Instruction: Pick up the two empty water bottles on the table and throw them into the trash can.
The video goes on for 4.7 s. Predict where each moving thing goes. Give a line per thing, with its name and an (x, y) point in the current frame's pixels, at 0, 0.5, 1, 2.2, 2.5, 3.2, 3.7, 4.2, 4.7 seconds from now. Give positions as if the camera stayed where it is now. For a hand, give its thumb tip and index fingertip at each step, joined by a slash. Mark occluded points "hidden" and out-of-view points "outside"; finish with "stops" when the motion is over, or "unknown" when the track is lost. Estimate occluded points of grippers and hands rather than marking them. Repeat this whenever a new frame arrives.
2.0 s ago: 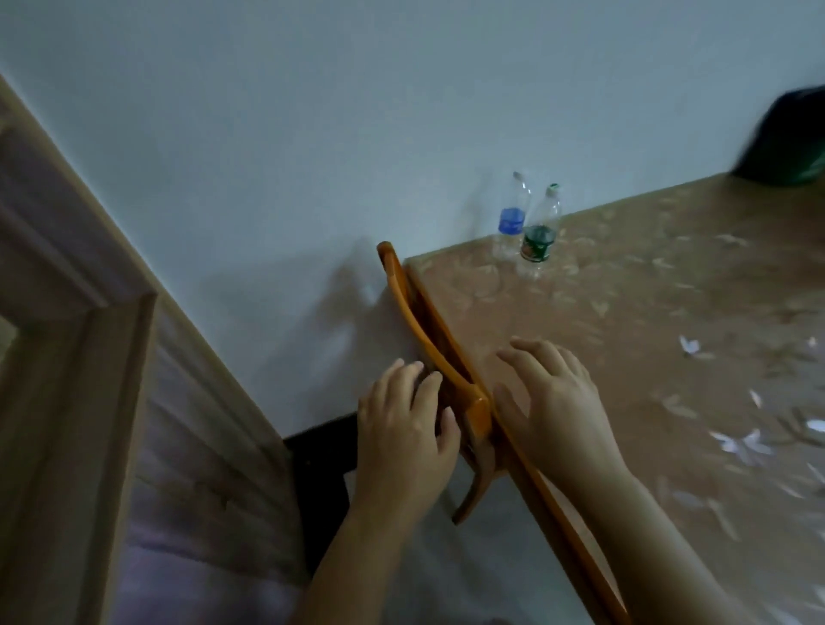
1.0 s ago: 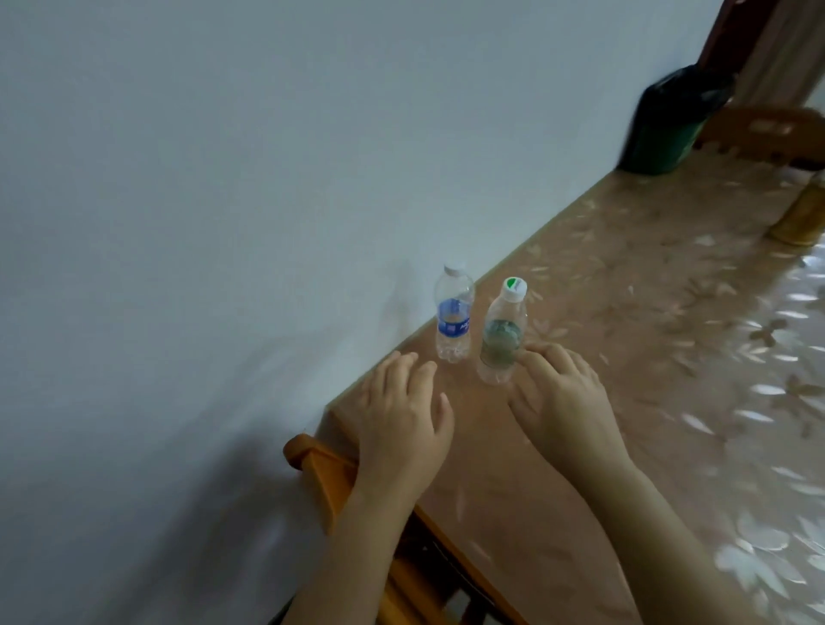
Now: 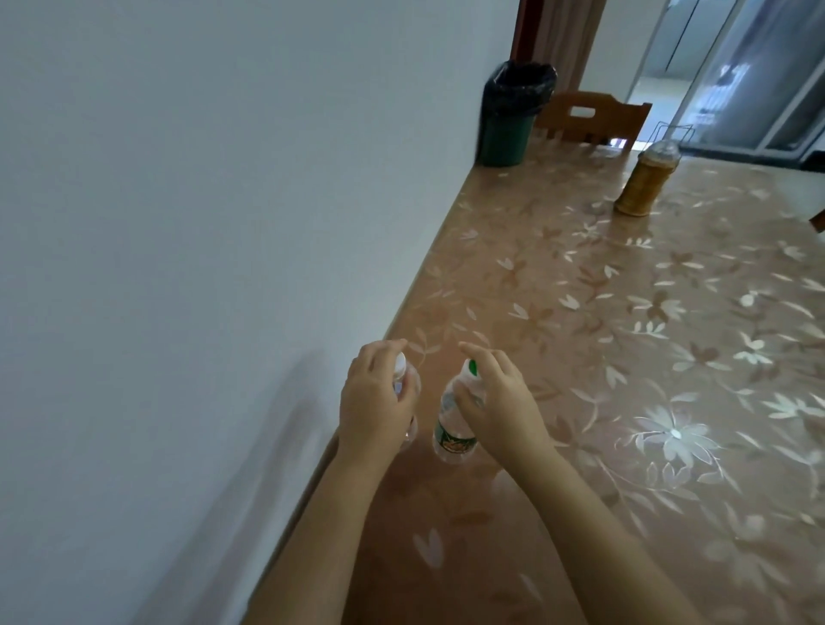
clear water bottle with blue label: (407, 406) (418, 432) (554, 523) outside hidden outside outside outside outside
clear water bottle with green label: (458, 417) (479, 445) (640, 565) outside hidden hidden outside outside outside
left hand: (411, 370)/(404, 343) (414, 393)/(398, 365) (563, 478)/(558, 446) outside unknown
right hand: (456, 379)/(458, 340) (484, 407)/(489, 363) (678, 533)/(701, 483) unknown

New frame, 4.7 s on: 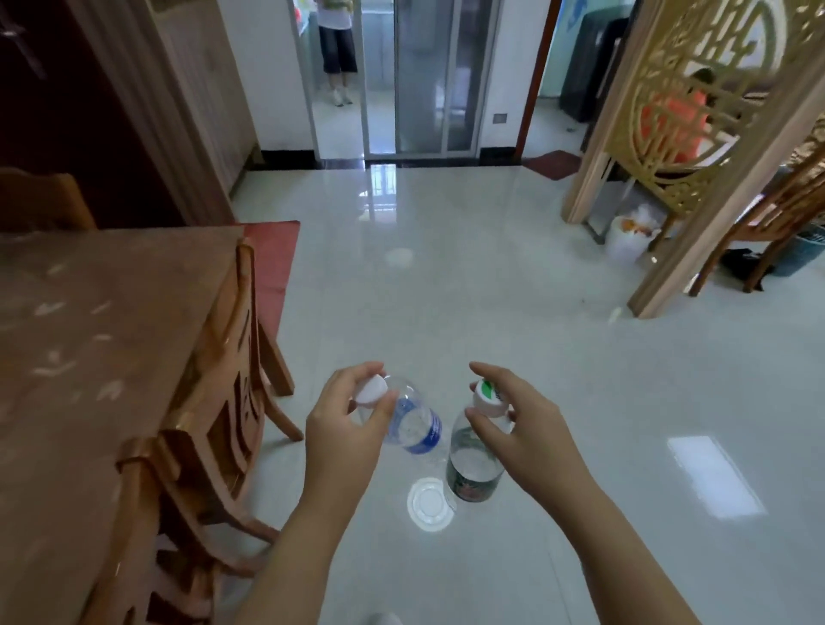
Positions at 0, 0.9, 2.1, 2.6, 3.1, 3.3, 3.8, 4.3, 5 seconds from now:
clear water bottle with blue label: (412, 423) (332, 154) (228, 100) (166, 81) (61, 93) outside outside outside outside
clear water bottle with green label: (476, 457) (367, 177) (253, 111) (189, 90) (89, 90) (25, 82) outside outside outside
left hand: (393, 389)/(386, 368) (318, 142)/(311, 130) (216, 97)/(207, 85) (147, 79)/(138, 67) (35, 89)/(23, 82) outside outside outside outside
right hand: (469, 415)/(466, 366) (361, 155)/(356, 133) (242, 98)/(231, 86) (175, 83)/(157, 71) (72, 87)/(47, 73) (6, 80)/outside outside outside outside

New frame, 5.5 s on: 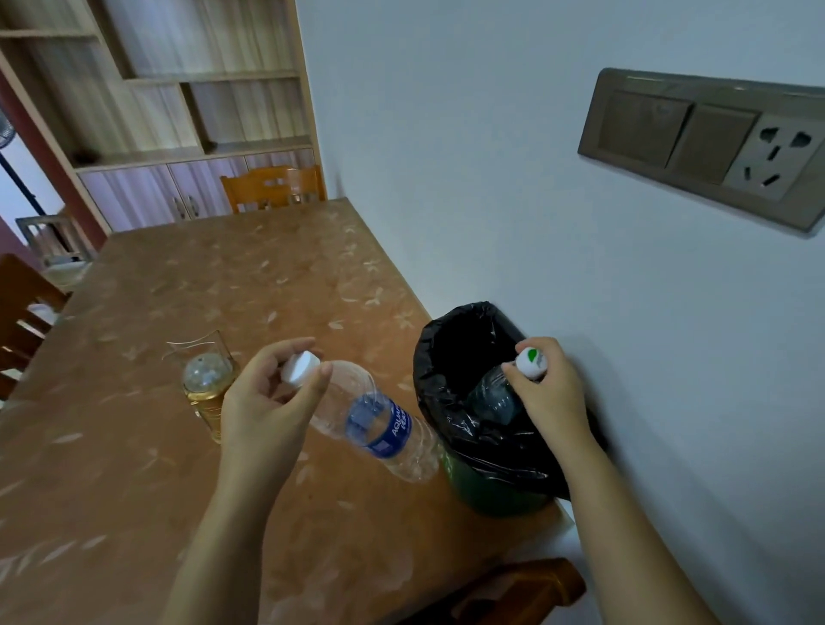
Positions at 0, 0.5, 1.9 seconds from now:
clear water bottle with blue label: (373, 421) (372, 366) hidden
clear water bottle with green label: (495, 393) (504, 418) (504, 418)
left hand: (323, 360)/(319, 342) (303, 311)/(294, 290) (500, 425)/(499, 397)
right hand: (504, 364)/(515, 349) (527, 389)/(535, 368) (563, 436)/(567, 405)

